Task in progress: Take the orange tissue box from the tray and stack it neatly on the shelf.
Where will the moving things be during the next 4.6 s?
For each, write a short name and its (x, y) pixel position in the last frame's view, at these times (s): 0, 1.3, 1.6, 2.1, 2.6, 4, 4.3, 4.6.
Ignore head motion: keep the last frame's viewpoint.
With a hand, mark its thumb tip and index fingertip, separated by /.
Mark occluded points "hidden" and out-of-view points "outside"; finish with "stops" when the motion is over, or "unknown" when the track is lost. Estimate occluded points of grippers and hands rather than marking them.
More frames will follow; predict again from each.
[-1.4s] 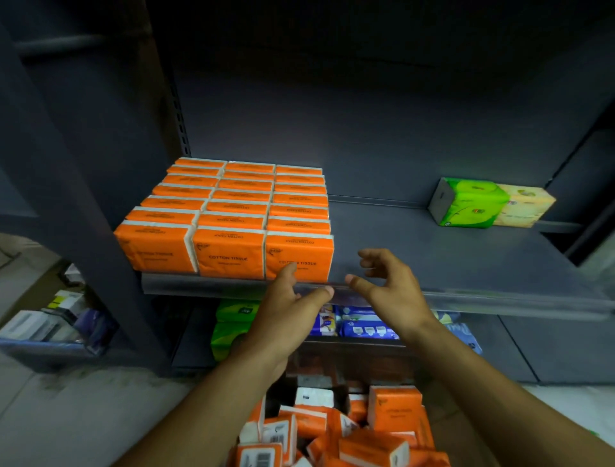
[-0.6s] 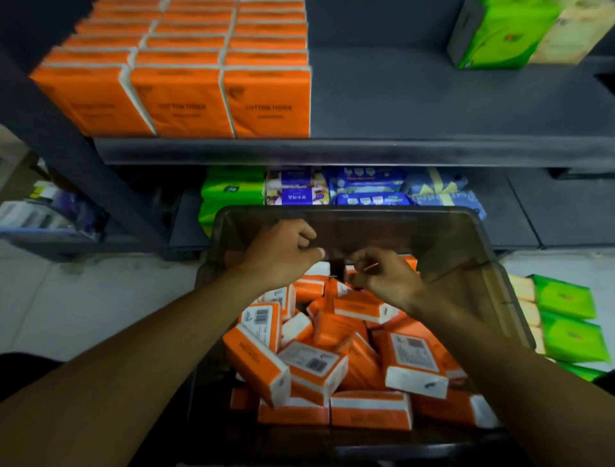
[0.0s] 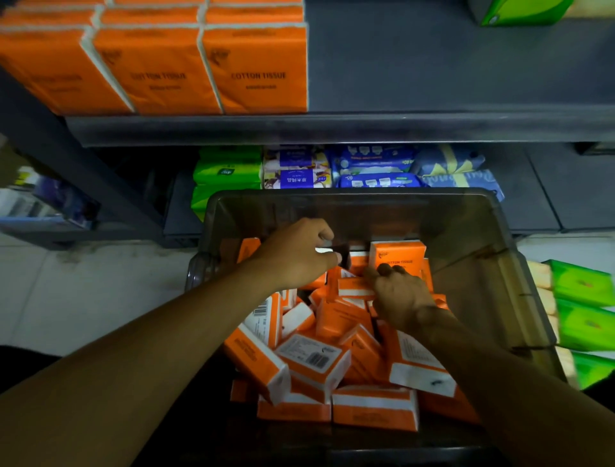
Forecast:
orange cotton tissue pack: (359, 289) (365, 61) (360, 4) (358, 5) outside outside stops
left hand: (340, 256)/(334, 235) (323, 102)/(321, 78) (328, 69)/(311, 26) outside outside outside outside outside
right hand: (373, 297)/(362, 264) (396, 37)/(371, 48) outside outside/(327, 18) outside outside outside (389, 17)/outside

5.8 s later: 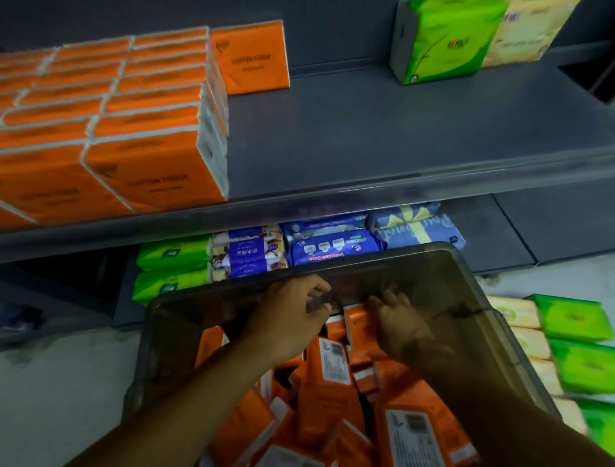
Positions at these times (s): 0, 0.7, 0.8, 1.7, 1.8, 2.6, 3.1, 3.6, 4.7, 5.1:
orange cotton tissue pack: (363, 332) (356, 323) (349, 293) (208, 84) (207, 65) (250, 42) (252, 62) (252, 54) stops
orange cotton tissue pack: (411, 436) (411, 436) (411, 436) hidden hidden hidden hidden hidden (420, 462) outside
left hand: (329, 304)/(333, 284) (343, 308)/(342, 265) (345, 315)/(346, 256) (180, 121)/(163, 54) (181, 105)/(158, 38) (225, 48)/(211, 31) (225, 54)/(212, 29) outside (367, 403)/(360, 362) outside/(417, 431)
right hand: (383, 329)/(368, 303) (370, 319)/(355, 291) (368, 306)/(354, 279) (303, 123)/(299, 85) (300, 107)/(295, 70) (280, 54)/(281, 27) (277, 68)/(282, 46) (330, 33)/outside (431, 446)/(389, 413) (417, 429)/(400, 427)

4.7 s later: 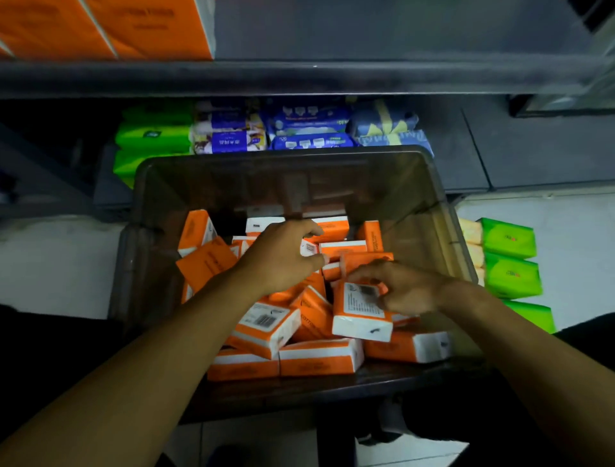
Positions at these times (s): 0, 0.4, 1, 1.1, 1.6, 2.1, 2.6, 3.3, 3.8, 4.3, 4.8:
orange cotton tissue pack: (362, 310) (362, 315) (349, 186) (343, 128) outside outside outside outside stops
orange cotton tissue pack: hidden hidden (385, 284) (385, 284) (385, 284) (385, 284) (385, 284) (385, 284) (385, 284) (371, 282) (360, 282)
left hand: (327, 259)/(325, 232) (360, 334)/(364, 288) (327, 171)/(332, 167) (310, 118)/(320, 109) outside outside outside outside (339, 202)/(341, 194) (345, 274)/(349, 265) (337, 273)/(342, 258)
right hand: (373, 299)/(344, 278) (364, 288)/(351, 286) (400, 181)/(393, 142) (394, 136)/(393, 82) outside outside outside outside (380, 201)/(379, 189) (383, 276)/(384, 248) (376, 288)/(370, 257)

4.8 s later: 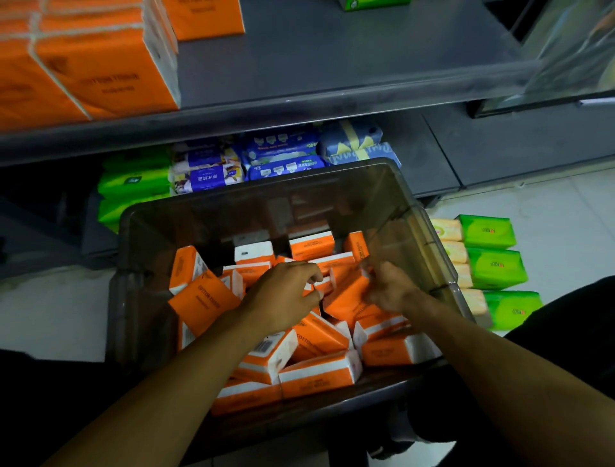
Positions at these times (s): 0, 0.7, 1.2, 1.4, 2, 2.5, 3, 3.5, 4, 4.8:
orange cotton tissue pack: (348, 294) (289, 190) (232, 26) outside (205, 10) (206, 15) stops
orange cotton tissue pack: (399, 350) (399, 350) (399, 350) (399, 350) (399, 350) (399, 350) (399, 350) (399, 350) (405, 369) (348, 283)
left hand: (322, 289)/(325, 273) (287, 198)/(275, 178) (221, 24)/outside outside outside outside (300, 111)/(302, 86) (338, 307)/(338, 274) (340, 347)/(340, 324) (322, 298)/(323, 270)
right hand: (364, 297)/(355, 268) (328, 198)/(341, 154) (272, 29)/outside outside (229, 2)/outside outside (334, 107)/(334, 100) (381, 303)/(376, 284) (372, 409)/(354, 350) (365, 234)/(347, 244)

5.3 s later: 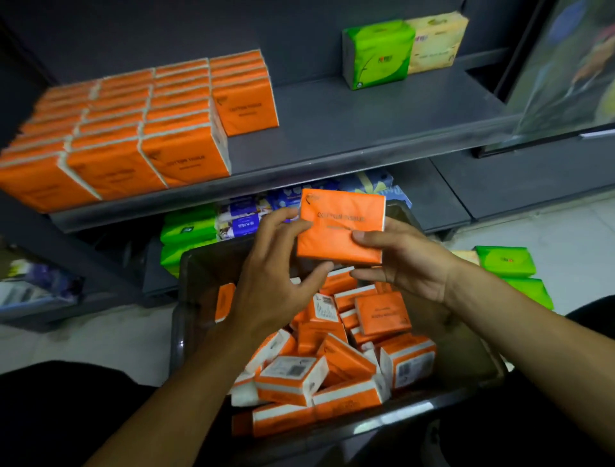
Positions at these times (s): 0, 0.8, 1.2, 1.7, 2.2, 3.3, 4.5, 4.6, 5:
orange cotton tissue pack: (341, 226) (252, 97) (246, 111) (248, 115) (247, 101) stops
orange cotton tissue pack: (346, 358) (346, 358) (346, 358) (346, 358) (346, 358) (334, 356) (264, 110) (258, 97) (250, 124)
left hand: (325, 262)/(308, 225) (237, 103)/(227, 76) (231, 111)/(222, 84) (231, 117)/(217, 89) (284, 138)/(283, 132) (322, 352)/(322, 326) (243, 115)/(221, 69) (239, 101)/(218, 60) (232, 126)/(215, 94)
right hand: (355, 239)/(343, 224) (271, 109)/(280, 83) (259, 115)/(268, 96) (260, 119)/(274, 98) (325, 145)/(324, 139) (346, 364)/(339, 339) (290, 118)/(290, 94) (284, 107)/(285, 84) (270, 127)/(274, 109)

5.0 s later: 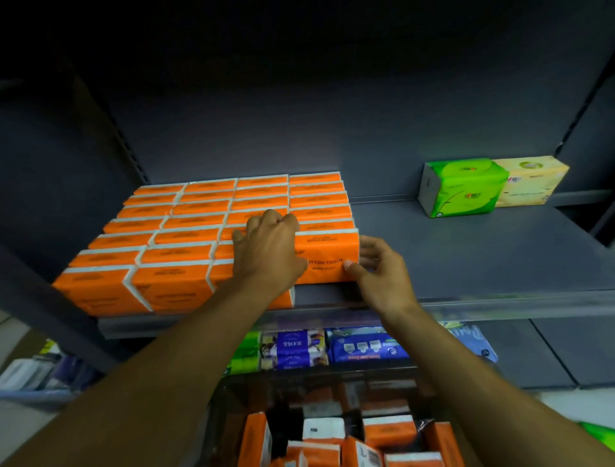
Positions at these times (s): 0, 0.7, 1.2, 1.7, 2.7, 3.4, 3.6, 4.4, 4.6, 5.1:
orange cotton tissue pack: (325, 257) (328, 259) (330, 244) stops
orange cotton tissue pack: outside outside outside outside outside (330, 396) (343, 366) (338, 274) (332, 278) (331, 282)
left hand: (306, 259)/(294, 223) (306, 259)/(303, 223) (369, 356)/(369, 342) outside outside (314, 423)/(310, 381) (330, 405)/(339, 372) (317, 266)/(320, 237) (317, 267)/(320, 244) (312, 272)/(318, 245)
right hand: (346, 262)/(352, 242) (350, 263)/(367, 239) (406, 354)/(401, 351) outside outside (388, 454)/(375, 432) (334, 428)/(336, 390) (357, 278)/(373, 253) (351, 279)/(362, 257) (355, 283)/(372, 250)

